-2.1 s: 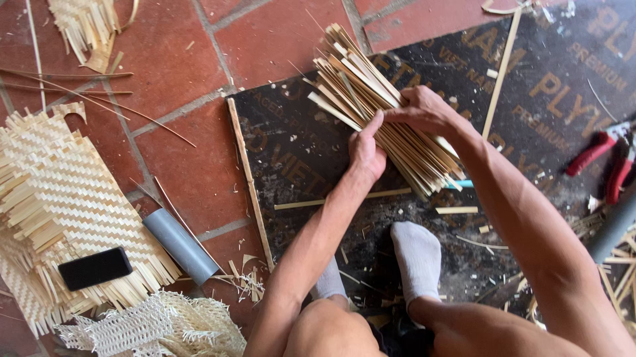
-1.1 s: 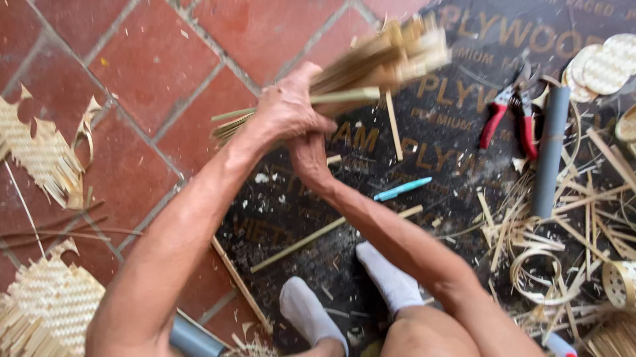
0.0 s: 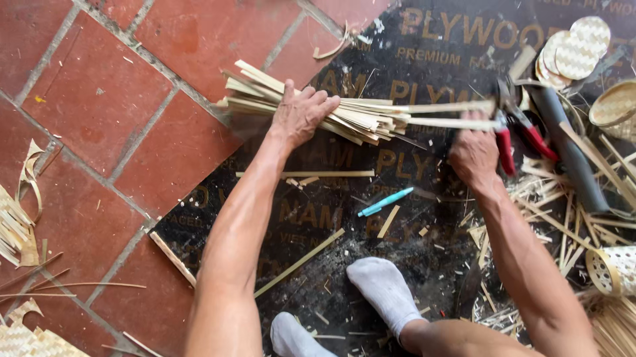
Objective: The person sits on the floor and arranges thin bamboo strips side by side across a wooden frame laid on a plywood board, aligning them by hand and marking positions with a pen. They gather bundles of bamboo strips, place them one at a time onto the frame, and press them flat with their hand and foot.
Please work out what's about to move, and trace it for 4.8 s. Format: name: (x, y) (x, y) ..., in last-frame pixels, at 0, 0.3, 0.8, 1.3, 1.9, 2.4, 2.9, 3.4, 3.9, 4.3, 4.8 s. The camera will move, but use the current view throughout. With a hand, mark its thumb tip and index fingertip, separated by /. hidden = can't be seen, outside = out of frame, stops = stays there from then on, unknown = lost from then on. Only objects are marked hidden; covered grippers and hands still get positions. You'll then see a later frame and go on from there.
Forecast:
bundle of bamboo strips: (318, 107) (318, 83) (323, 224) stops
turquoise pen: (386, 201) (386, 201) (386, 201) (386, 201) (386, 201) (386, 201) (386, 201) (386, 201) (386, 201) (392, 191) (369, 210)
flat bamboo strip: (298, 264) (298, 264) (298, 264) (298, 264) (298, 264) (284, 272) (274, 280) (281, 275) stops
flat bamboo strip: hidden hidden (294, 96) (294, 96) (284, 123) (274, 264) (252, 295) (264, 286) (268, 283) (272, 280) (274, 277)
flat bamboo strip: (305, 175) (305, 175) (305, 175) (346, 139) hidden hidden hidden hidden hidden hidden hidden
left hand: (319, 105)/(337, 99) (302, 83)/(345, 58) (322, 185)/(286, 174) (329, 128)/(304, 110) (331, 286)/(303, 264) (327, 282)/(298, 268) (312, 283)/(277, 273) (295, 286)/(267, 278) (296, 287)/(274, 273) (301, 290)/(285, 274) (299, 290)/(283, 273)
right hand: (463, 133)/(466, 114) (499, 154)/(489, 154) (426, 62)/(424, 57) (443, 135)/(442, 125) (313, 131)/(319, 133) (340, 213)/(333, 211) (318, 236)/(308, 237) (339, 233)/(333, 227) (335, 234)/(331, 228) (413, 193)/(411, 182) (374, 210)/(369, 210)

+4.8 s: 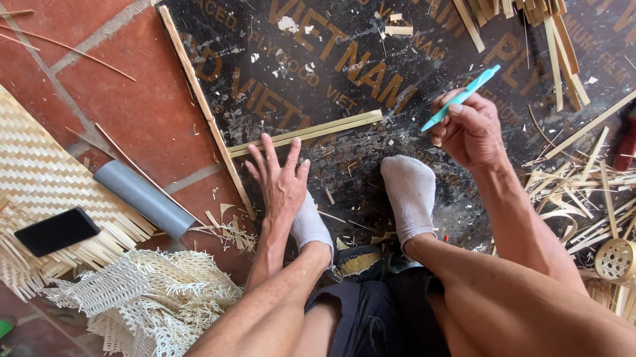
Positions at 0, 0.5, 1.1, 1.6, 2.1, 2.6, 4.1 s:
turquoise pen: (461, 97) (461, 100) (434, 98) (432, 95) (421, 102) (409, 114) (406, 112)
right hand: (455, 105)/(447, 103) (457, 107)/(481, 53) (429, 106)/(461, 49) (428, 102)/(461, 47) (394, 108)/(393, 104) (387, 118)/(385, 113) (384, 116)/(382, 111)

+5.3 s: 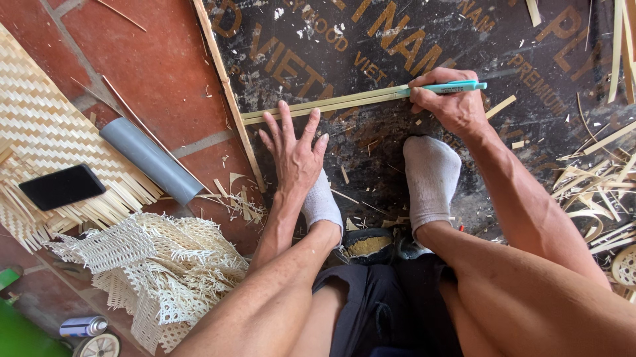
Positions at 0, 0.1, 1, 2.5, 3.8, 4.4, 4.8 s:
turquoise pen: (444, 87) (444, 88) (440, 87) (456, 103) outside (571, 97) (520, 161)
flat bamboo strip: (326, 108) (326, 108) (324, 108) (327, 108) (311, 100) (313, 101) (327, 100)
flat bamboo strip: (326, 102) (326, 102) (324, 102) (327, 101) outside hidden hidden
flat bamboo strip: hidden hidden hidden hidden hidden (569, 35) (459, 111)
left hand: (328, 138)/(318, 112) (328, 139)/(319, 112) (328, 139)/(319, 112) (327, 137)/(317, 110) (311, 135)/(281, 105) (311, 135)/(282, 105) (322, 136)/(293, 109)
right hand: (413, 91)/(411, 87) (414, 90)/(412, 84) (412, 89)/(408, 83) (432, 110)/(432, 110) outside (570, 103)/(568, 114) (528, 170)/(520, 136)

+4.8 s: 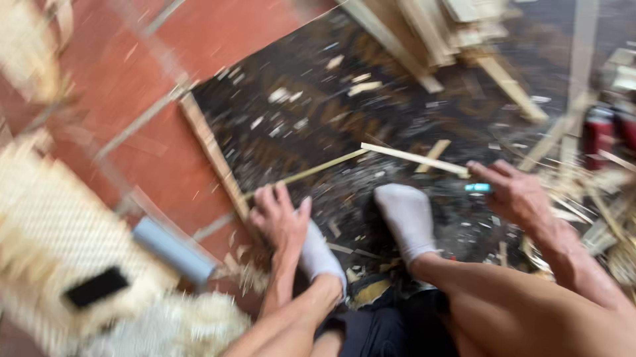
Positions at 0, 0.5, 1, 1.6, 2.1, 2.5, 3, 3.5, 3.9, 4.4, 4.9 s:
turquoise pen: (477, 187) (330, 169) (382, 147) (389, 141) (387, 140) (386, 140) (385, 139) (370, 151) (358, 149) (417, 124) (374, 160)
flat bamboo strip: (306, 173) (289, 179) (309, 173) (306, 174) (306, 175) (306, 174) (305, 175) (304, 175) (300, 174) (310, 167) (308, 171)
flat bamboo strip: (414, 159) (285, 175) (305, 169) (303, 169) (303, 170) (303, 170) (303, 171) (299, 172) (296, 172) (343, 116) (381, 115)
right hand: (487, 193)/(468, 168) (339, 157)/(322, 152) (377, 151)/(372, 134) (368, 146)/(367, 143) (367, 145)/(368, 145) (365, 145)/(366, 144) (364, 143)/(366, 144) (356, 154)/(351, 143) (351, 150)/(340, 144) (407, 122)/(405, 120) (373, 163)/(361, 153)

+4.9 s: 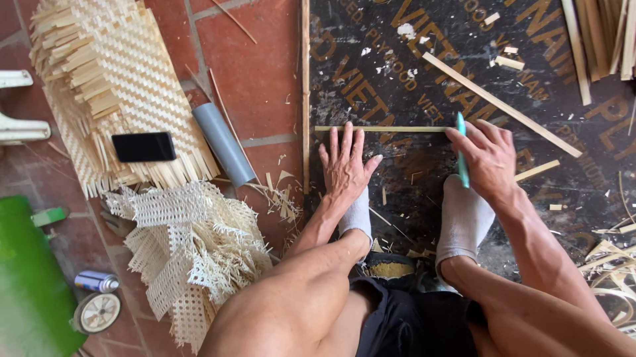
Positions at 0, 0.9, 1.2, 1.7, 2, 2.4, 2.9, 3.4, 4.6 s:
turquoise pen: (462, 149) (457, 134) (451, 133) (446, 119) (456, 145) (505, 178) (493, 182) (493, 179) (501, 165)
flat bamboo strip: (386, 129) (380, 120) (378, 119) (371, 111) (368, 134) (419, 153) (408, 161) (411, 162) (405, 156)
narrow bamboo splint: (231, 124) (231, 124) (231, 124) (231, 124) (231, 124) (231, 124) (231, 124) (231, 102) (412, 51)
thin pointed bamboo sliver: (199, 84) (199, 84) (199, 84) (199, 84) (199, 84) (199, 84) (199, 84) (207, 91) (289, 112)
left hand: (379, 159)/(359, 131) (365, 142)/(344, 114) (354, 135)/(340, 113) (346, 130)/(342, 109) (346, 159)/(352, 135) (353, 166)/(348, 144) (347, 177)/(352, 153) (237, 125)/(227, 118) (375, 144)/(366, 146)
right hand: (459, 151)/(454, 135) (448, 125)/(441, 113) (445, 122)/(435, 113) (448, 114)/(437, 103) (460, 143)/(448, 132) (502, 174)/(488, 157) (498, 178)/(482, 163) (497, 179)/(486, 160) (399, 121)/(393, 126)

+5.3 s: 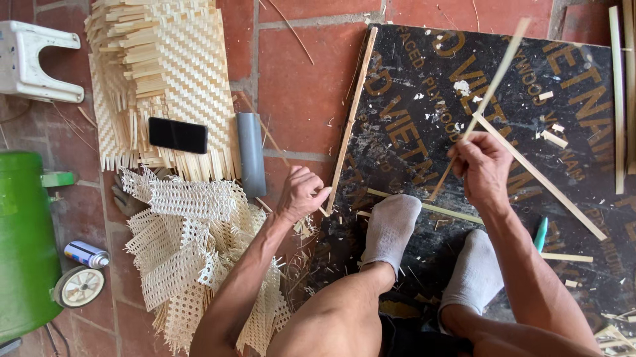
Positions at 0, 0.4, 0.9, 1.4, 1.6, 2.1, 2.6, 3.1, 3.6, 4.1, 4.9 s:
narrow bamboo splint: (482, 107) (436, 117) (392, 115) (368, 119) (364, 121) (355, 136) (445, 114) (481, 34) (460, 156) (509, 64) hidden
thin pointed bamboo sliver: (278, 151) (262, 147) (219, 129) (264, 155) stops
left hand: (331, 188)/(319, 192) (207, 172)/(218, 176) (273, 163)/(273, 165) (351, 137)/(350, 122) (370, 107)/(371, 85) (362, 124)/(361, 98) (335, 137)/(331, 123) (344, 161)/(343, 146) (338, 192)/(333, 173) (408, 221)/(414, 210) (381, 213)/(374, 190)
right hand: (462, 139)/(458, 140) (441, 144)/(435, 143) (386, 148)/(382, 148) (365, 151)/(370, 127) (363, 152)/(367, 131) (352, 167)/(353, 156) (387, 133)/(391, 129) (417, 47)/(404, 47) (399, 178)/(391, 179) (525, 117)/(513, 118) (501, 251)/(503, 223)

